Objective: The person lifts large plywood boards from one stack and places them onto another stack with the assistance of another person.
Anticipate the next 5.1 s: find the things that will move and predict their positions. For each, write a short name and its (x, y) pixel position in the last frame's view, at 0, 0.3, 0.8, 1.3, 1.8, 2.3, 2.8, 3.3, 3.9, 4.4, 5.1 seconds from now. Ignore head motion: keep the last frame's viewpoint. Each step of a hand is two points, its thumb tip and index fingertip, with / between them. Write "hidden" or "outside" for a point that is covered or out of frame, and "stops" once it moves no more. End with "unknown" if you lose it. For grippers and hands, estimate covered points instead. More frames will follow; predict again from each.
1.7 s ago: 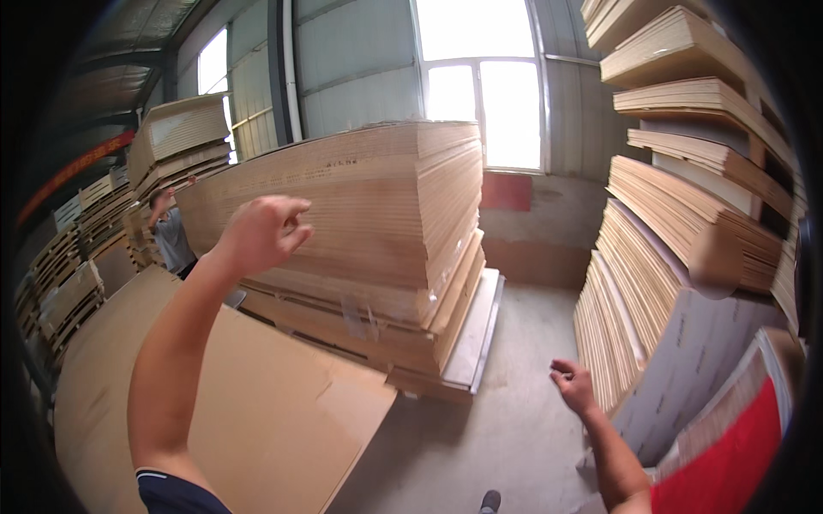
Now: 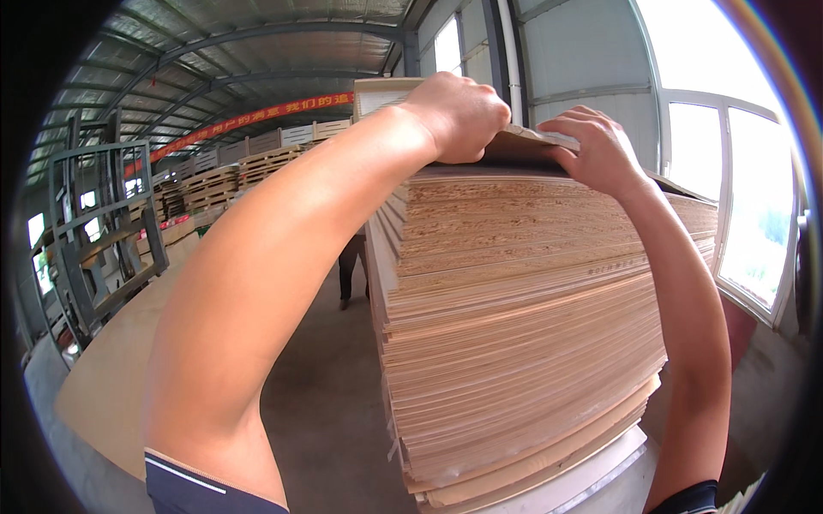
worn brown board with torn corner: (521, 149) (486, 138) (364, 132) (310, 149) (301, 163) (273, 197) (291, 276) (259, 310) (209, 341) (180, 368) (177, 366)
left hand: (479, 130)/(476, 128) (396, 119)/(399, 114) (194, 159)/(202, 149) (131, 212)/(136, 203) (116, 232)/(121, 225) (99, 277)/(100, 275) (105, 360)/(105, 359) (88, 391)/(89, 386) (76, 393)/(77, 386) (61, 399)/(63, 391) (63, 399)/(65, 391)
right hand: (553, 146)/(549, 129) (578, 148)/(576, 133) (381, 130)/(391, 122) (423, 140)/(414, 120) (333, 157)/(332, 138) (188, 231)/(196, 220) (158, 352)/(153, 334) (183, 421)/(170, 385) (123, 446)/(121, 427) (122, 462)/(119, 447) (119, 473)/(116, 456)

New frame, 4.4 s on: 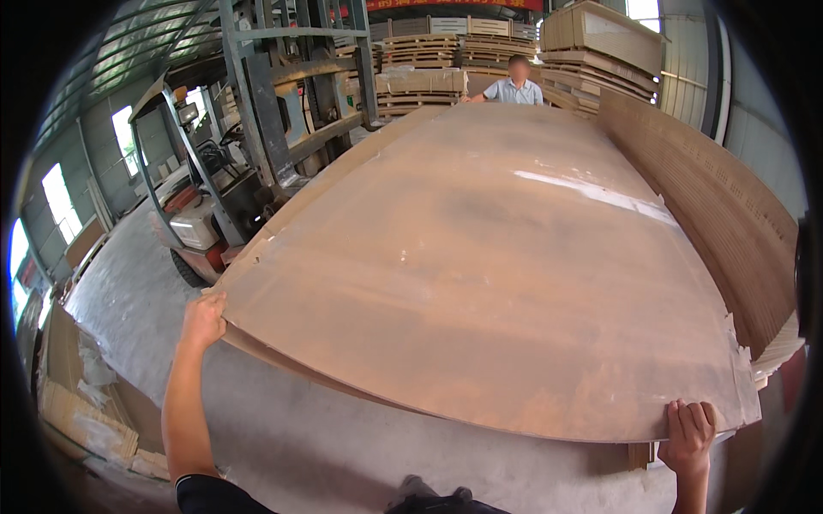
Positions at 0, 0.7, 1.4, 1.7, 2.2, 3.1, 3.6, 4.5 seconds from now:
worn brown board with torn corner: (482, 251) (461, 243) (477, 242) (504, 218) (516, 257) (554, 229) stops
left hand: (216, 317)/(222, 298) (210, 309)/(216, 293) (213, 318)/(216, 298) (211, 323)/(209, 317) (207, 329)/(200, 318) (291, 350)/(294, 330) (699, 327)/(719, 310) unknown
right hand: (672, 427)/(680, 404) (610, 457)/(620, 430) (612, 442)/(620, 417) (600, 423)/(606, 403) (602, 425)/(609, 411) (690, 400)/(701, 377) unknown

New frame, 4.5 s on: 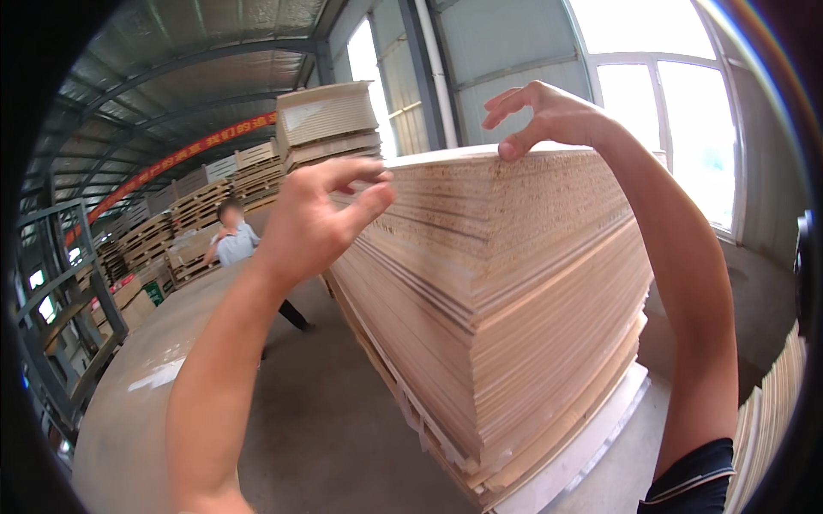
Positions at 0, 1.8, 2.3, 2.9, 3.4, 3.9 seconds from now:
gray-faced board with reddish-brown back: (469, 153) (200, 187) (107, 277) (113, 371) (74, 390) (111, 409)

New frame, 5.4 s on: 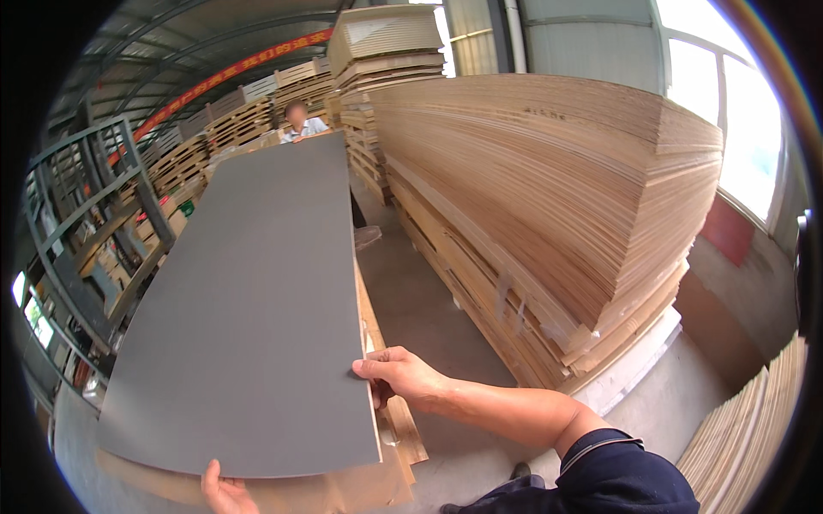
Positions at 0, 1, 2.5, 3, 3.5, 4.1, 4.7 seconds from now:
gray-faced board with reddish-brown back: (257, 296) (304, 272) (279, 247) (356, 197) (449, 184) (472, 275) (474, 289)
left hand: (212, 461)/(214, 455) (275, 439)/(279, 448) (131, 321)/(125, 311) (509, 254)/(505, 260) (514, 374)/(502, 348) (510, 432)/(501, 414) (451, 510)/(447, 508)
right hand: (357, 361)/(355, 381) (520, 307)/(473, 338) (520, 386)/(513, 387) (517, 410)/(516, 396) (532, 296)/(533, 255) (522, 383)/(521, 378) (542, 417)/(542, 417)

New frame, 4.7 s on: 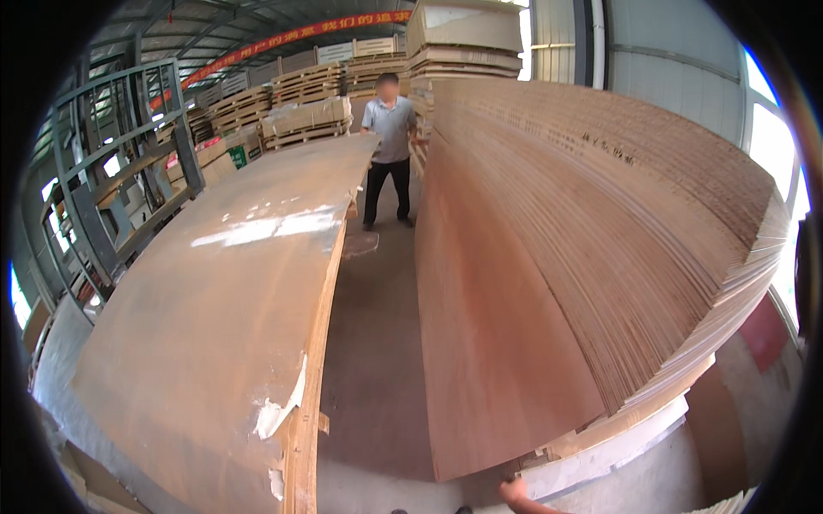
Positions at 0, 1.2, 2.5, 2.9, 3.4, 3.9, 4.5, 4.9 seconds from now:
worn brown board with torn corner: (231, 289) (231, 289) (167, 290) (216, 286) (236, 287) (232, 269) (187, 226) (105, 167)
left hand: outside (189, 496)/(176, 479) (89, 392)/(84, 385) (154, 429)/(152, 423) (123, 418)/(120, 408) (124, 383)/(122, 375) (101, 334)/(87, 340) (37, 311)/(28, 289)
right hand: (500, 481)/(502, 480) outside (231, 477)/(216, 379) (372, 341)/(356, 317) (345, 312)/(331, 291) (340, 322)/(323, 296) (152, 28)/(175, 25) unknown

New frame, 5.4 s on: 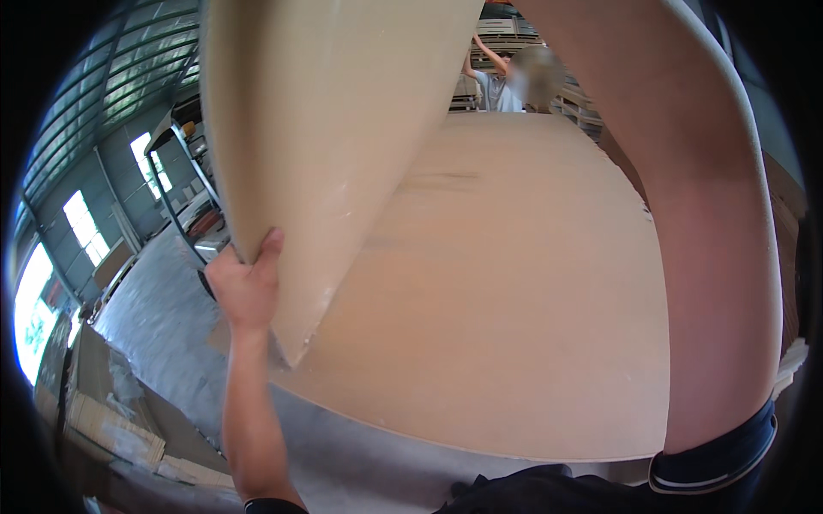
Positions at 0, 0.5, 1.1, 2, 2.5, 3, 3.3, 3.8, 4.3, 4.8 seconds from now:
worn brown board with torn corner: (334, 116) (364, 143) (295, 189) (309, 96) (601, 77) (573, 284) (525, 296) (538, 298) (583, 271) (584, 272)
left hand: (280, 231)/(265, 238) (322, 177)/(305, 195) (216, 154)/(236, 144) unknown

